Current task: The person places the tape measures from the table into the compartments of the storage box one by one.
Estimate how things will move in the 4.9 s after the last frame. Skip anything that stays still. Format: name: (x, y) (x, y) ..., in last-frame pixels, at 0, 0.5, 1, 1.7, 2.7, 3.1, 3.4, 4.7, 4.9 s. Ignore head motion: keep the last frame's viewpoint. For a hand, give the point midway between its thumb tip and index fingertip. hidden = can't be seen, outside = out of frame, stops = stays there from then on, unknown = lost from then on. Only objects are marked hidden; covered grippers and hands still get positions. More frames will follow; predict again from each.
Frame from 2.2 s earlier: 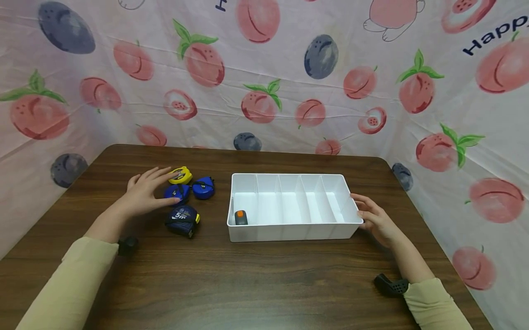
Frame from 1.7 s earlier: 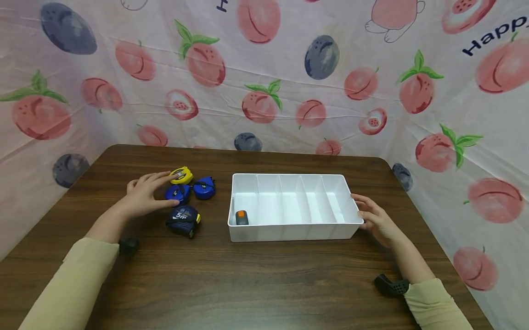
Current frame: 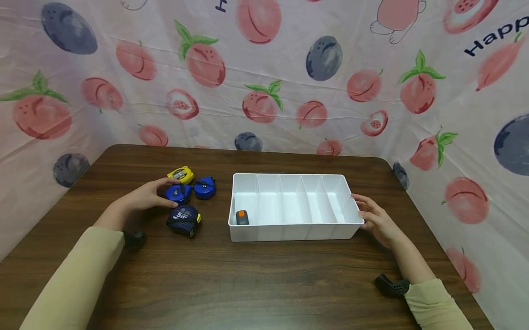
blue tape measure: (178, 193) (178, 194) (175, 193) (169, 184) (172, 179) (173, 179) (177, 179) (207, 181) (214, 184)
left hand: (172, 192) (172, 193) (170, 191) (164, 182) (169, 177) (170, 178) (175, 177) (204, 178) (210, 181)

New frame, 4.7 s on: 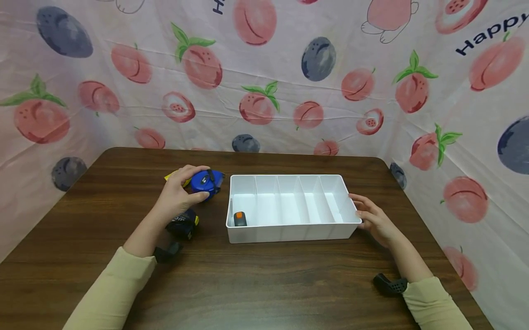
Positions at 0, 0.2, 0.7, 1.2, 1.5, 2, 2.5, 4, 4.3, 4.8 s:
blue tape measure: (205, 182) (212, 185) (224, 189) (234, 192) (241, 196) (250, 200) (255, 203) (265, 209) stops
left hand: (202, 180) (208, 182) (219, 188) (229, 191) (236, 194) (245, 199) (250, 204) (258, 209) stops

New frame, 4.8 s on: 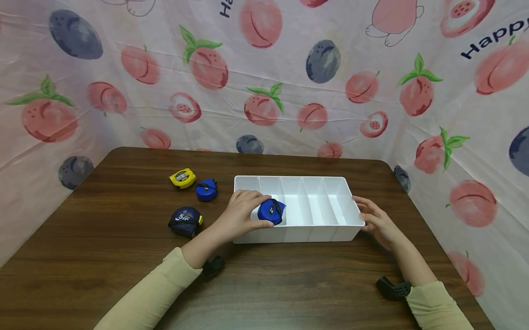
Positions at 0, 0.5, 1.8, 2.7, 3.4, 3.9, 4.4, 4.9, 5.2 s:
left hand: (263, 212) (263, 211) (265, 210) (254, 197) unknown

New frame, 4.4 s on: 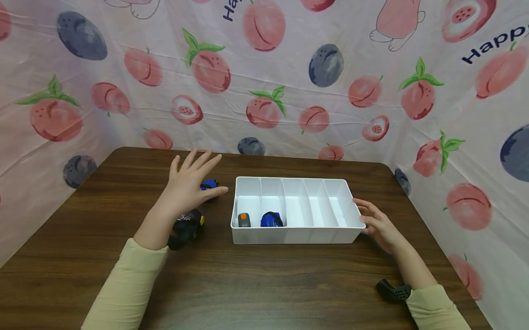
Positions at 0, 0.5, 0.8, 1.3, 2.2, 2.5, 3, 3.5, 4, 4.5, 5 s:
left hand: (216, 173) (204, 169) (196, 167) (185, 171) (173, 166) (171, 163) (171, 167) (171, 172) (177, 176) stops

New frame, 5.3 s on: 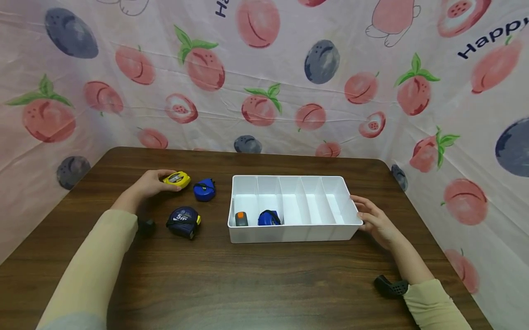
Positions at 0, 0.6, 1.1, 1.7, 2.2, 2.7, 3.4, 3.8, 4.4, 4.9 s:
yellow tape measure: (177, 181) (175, 173) (171, 167) (177, 168) (184, 169) (190, 172) (199, 172) (210, 175) (226, 180) (236, 183)
left hand: (171, 179) (168, 172) (165, 167) (171, 168) (179, 170) (185, 172) (194, 173) (205, 175) (221, 180) (230, 184)

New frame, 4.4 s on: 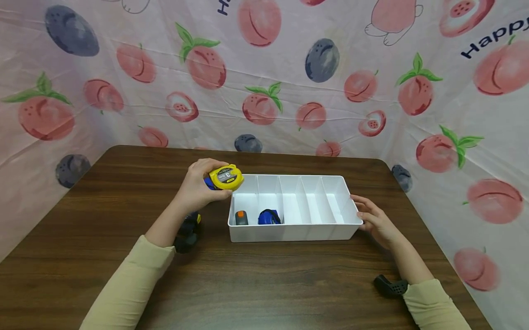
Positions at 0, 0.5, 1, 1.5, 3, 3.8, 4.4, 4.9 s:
yellow tape measure: (226, 178) (236, 181) (250, 187) (262, 191) (293, 205) (298, 210) (299, 215) (299, 215)
left hand: (221, 178) (230, 182) (244, 188) (255, 191) (286, 205) (291, 211) (293, 216) (295, 216)

